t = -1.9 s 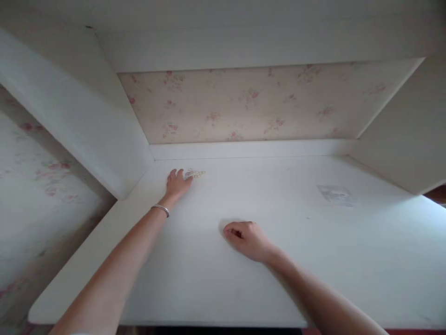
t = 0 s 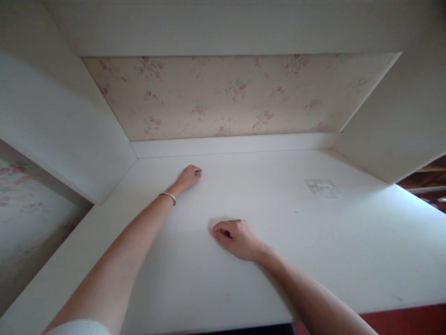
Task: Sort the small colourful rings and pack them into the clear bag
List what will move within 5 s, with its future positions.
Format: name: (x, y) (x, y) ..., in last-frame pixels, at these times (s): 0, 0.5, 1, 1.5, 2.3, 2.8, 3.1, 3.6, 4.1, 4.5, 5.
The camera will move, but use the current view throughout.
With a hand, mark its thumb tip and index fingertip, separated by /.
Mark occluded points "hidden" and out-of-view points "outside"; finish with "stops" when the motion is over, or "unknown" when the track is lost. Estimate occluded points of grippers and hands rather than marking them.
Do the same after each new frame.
bunch of small colourful rings: (197, 173) (219, 194) (230, 198) stops
small dark ring: hidden hidden hidden (224, 204) (224, 204) (213, 231) stops
left hand: (199, 173)/(202, 172) (221, 186)/(224, 186) (223, 190)/(227, 190) (221, 210)/(223, 208) (207, 219)/(211, 218) (205, 221)/(209, 222) (207, 224)/(211, 224) (210, 226)/(212, 225) stops
right hand: (218, 233)/(215, 238) (232, 205)/(229, 208) (234, 214)/(232, 203) (238, 200)/(234, 199) (232, 206)/(227, 206) (215, 236)/(211, 236) (222, 225)/(219, 226) (230, 217)/(227, 215) (233, 215)/(231, 218) (220, 230)/(217, 232) (218, 233)/(215, 236)

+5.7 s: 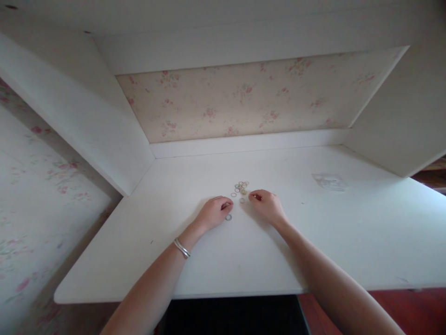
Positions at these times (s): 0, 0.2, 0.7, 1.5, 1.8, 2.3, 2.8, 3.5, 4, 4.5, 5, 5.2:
small dark ring: (233, 195) (233, 195) (233, 195) (233, 195) (233, 195) (233, 195) (233, 195) (236, 199) (230, 213) hidden hidden hidden
left hand: (230, 205)/(233, 206) (240, 204)/(241, 202) (242, 202)/(241, 205) (228, 218)/(228, 221) (227, 218)/(227, 212) (218, 209)/(222, 205) (219, 204)/(222, 204) (220, 205)/(223, 205) (219, 205)/(222, 205) (220, 206)/(222, 205) (231, 197)/(233, 195) (236, 192)/(237, 192)
right hand: (252, 196)/(248, 198) (252, 196)/(248, 199) (251, 197)/(247, 199) (244, 193)/(241, 193) (243, 195)/(240, 195) (229, 217)/(226, 221) (234, 208)/(230, 211) (237, 201)/(237, 205) (232, 211)/(230, 215) (229, 217)/(226, 220) (245, 198)/(243, 200) (250, 196)/(247, 198)

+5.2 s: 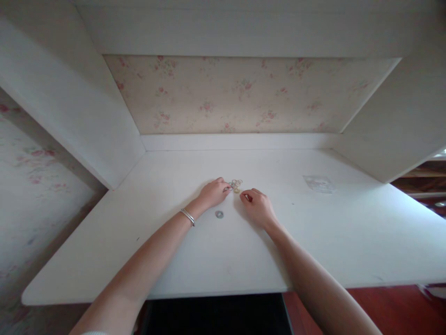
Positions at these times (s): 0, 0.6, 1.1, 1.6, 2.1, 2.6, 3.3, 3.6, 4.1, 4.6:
small yellow ring: hidden hidden hidden (237, 193) (228, 212) (228, 214) (228, 214) (228, 214) hidden hidden
small yellow ring: hidden hidden hidden hidden hidden hidden (238, 191) (236, 194) (229, 212) (228, 214)
left hand: (230, 190)/(231, 190) (221, 199)/(222, 202) (219, 215)/(220, 217) (218, 213)/(220, 215) (212, 207)/(214, 209) (213, 206)/(216, 208) (241, 193)/(240, 195) (238, 195)/(237, 197) (228, 213)/(229, 216) (227, 206)/(228, 209)
right hand: (244, 195)/(240, 197) (242, 197)/(238, 196) (240, 196)/(235, 195) (239, 195)/(238, 199) (233, 212)/(231, 216) (236, 205)/(235, 209) (256, 191)/(253, 191) (254, 191)/(251, 192) (249, 193)/(247, 194) (247, 195)/(243, 193)

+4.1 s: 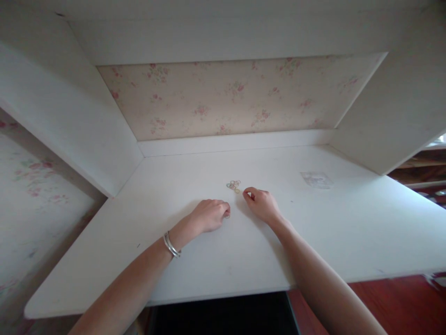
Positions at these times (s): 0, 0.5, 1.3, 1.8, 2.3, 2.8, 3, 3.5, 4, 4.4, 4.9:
left hand: (225, 214)/(227, 217) (224, 207)/(226, 210) (208, 202)/(209, 204) stops
right hand: (246, 193)/(244, 195) (244, 195)/(240, 193) (238, 195)/(237, 198) (231, 205)/(230, 207) (226, 215)/(226, 218) (238, 195)/(235, 195) (236, 193)/(232, 190) (234, 195)/(234, 194) (236, 192)/(234, 193) (239, 191)/(236, 192) (230, 206)/(227, 208)

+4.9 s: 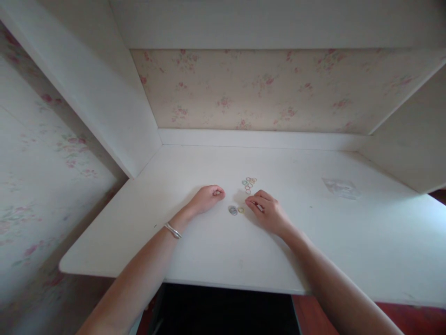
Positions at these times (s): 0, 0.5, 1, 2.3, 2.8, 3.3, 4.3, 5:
right hand: (249, 202)/(245, 203) (247, 210)/(242, 211) (257, 195)/(253, 195) (258, 192)/(258, 195) (246, 208)/(243, 211) (243, 213)/(240, 211) (243, 214)/(240, 214) (244, 212)/(241, 215)

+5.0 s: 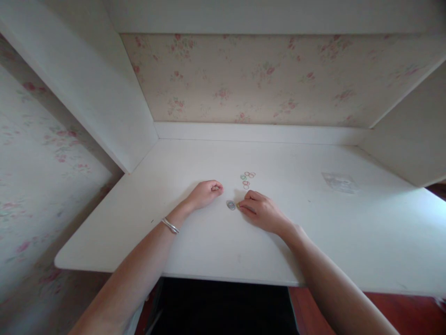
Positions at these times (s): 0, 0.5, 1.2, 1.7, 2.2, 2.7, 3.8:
left hand: (223, 190)/(224, 191) (224, 190)/(224, 192) (224, 190)/(224, 192) (227, 195)/(226, 196) (234, 214)/(232, 195) (230, 203)/(231, 197) (231, 200)/(234, 198)
right hand: (243, 207)/(239, 210) (251, 193)/(248, 194) (252, 187)/(250, 189) (263, 183)/(260, 185) (255, 190)/(253, 184) (255, 190)/(252, 187) (255, 192)/(249, 189)

